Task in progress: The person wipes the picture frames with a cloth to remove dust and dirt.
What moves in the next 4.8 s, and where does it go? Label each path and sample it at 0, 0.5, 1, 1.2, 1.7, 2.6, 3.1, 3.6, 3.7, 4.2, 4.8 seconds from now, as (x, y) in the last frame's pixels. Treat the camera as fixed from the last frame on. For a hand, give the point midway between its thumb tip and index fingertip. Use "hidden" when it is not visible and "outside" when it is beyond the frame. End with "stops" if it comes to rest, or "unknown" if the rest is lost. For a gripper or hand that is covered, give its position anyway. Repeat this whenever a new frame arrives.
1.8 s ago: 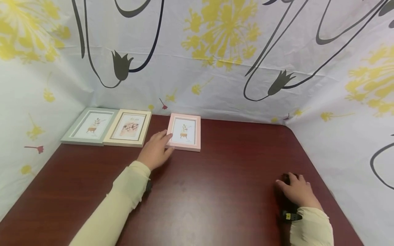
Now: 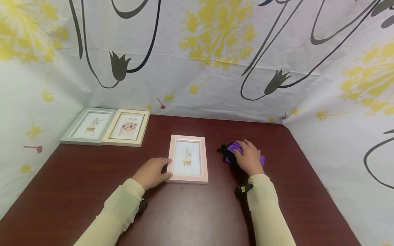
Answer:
purple cloth with black trim: (243, 155) (240, 156) (232, 157) (231, 155) (206, 158) (207, 159) (205, 150) (206, 162) (206, 165) (206, 167) (205, 151)
right hand: (238, 146) (238, 153) (233, 155) (232, 152) (207, 155) (205, 156) (204, 147) (205, 159) (205, 163) (205, 164) (204, 149)

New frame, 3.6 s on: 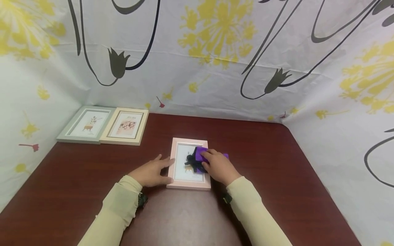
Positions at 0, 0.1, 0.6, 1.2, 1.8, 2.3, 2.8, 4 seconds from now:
purple cloth with black trim: (206, 161) (206, 164) (206, 166) (205, 150) (206, 167) (205, 163) (205, 152) (199, 144)
right hand: (204, 158) (205, 162) (204, 164) (204, 148) (204, 165) (205, 162) (205, 151) (204, 147)

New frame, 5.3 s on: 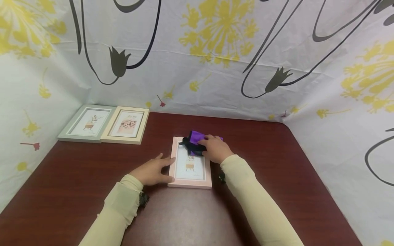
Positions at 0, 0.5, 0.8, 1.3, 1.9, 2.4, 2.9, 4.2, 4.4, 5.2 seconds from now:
purple cloth with black trim: (199, 143) (191, 143) (191, 143) (201, 143) (191, 144) (198, 144) (198, 157) (196, 169) (193, 173) (200, 172)
right hand: (203, 148) (194, 148) (193, 148) (204, 146) (192, 148) (202, 148) (206, 158) (206, 170) (201, 177) (206, 175)

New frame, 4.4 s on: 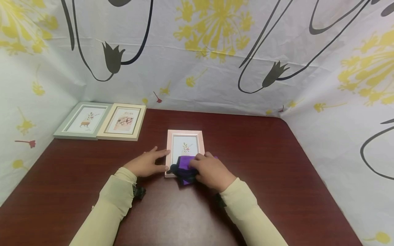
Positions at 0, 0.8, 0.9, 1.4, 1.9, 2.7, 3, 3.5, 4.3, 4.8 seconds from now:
purple cloth with black trim: (190, 169) (197, 168) (197, 168) (186, 169) (197, 169) (187, 170) (185, 175) (179, 190) (184, 196) (184, 196)
right hand: (197, 173) (202, 171) (203, 171) (190, 172) (203, 172) (192, 172) (192, 176) (183, 200) (207, 156) (207, 158)

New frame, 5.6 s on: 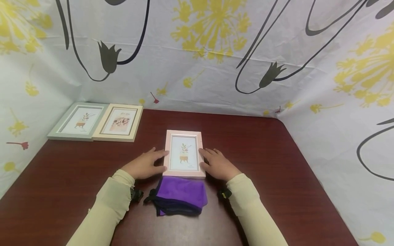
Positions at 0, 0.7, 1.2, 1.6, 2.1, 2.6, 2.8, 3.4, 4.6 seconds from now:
purple cloth with black trim: (180, 196) (180, 196) (182, 203) (180, 201) (171, 160) (171, 162) (172, 161) (173, 141) (172, 142)
left hand: (170, 160) (198, 180) (195, 210) (186, 198) (180, 166) (178, 170) (178, 168) (179, 145) (176, 148)

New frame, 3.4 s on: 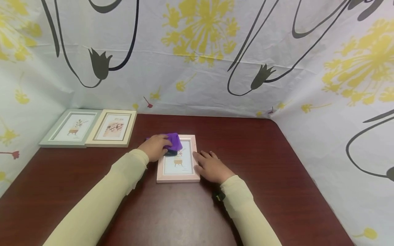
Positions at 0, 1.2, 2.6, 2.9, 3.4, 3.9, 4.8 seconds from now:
purple cloth with black trim: (167, 144) (166, 146) (165, 146) (166, 148) (163, 176) (179, 205) (176, 206)
left hand: (173, 148) (170, 151) (169, 150) (170, 154) (163, 185) (180, 210) unknown

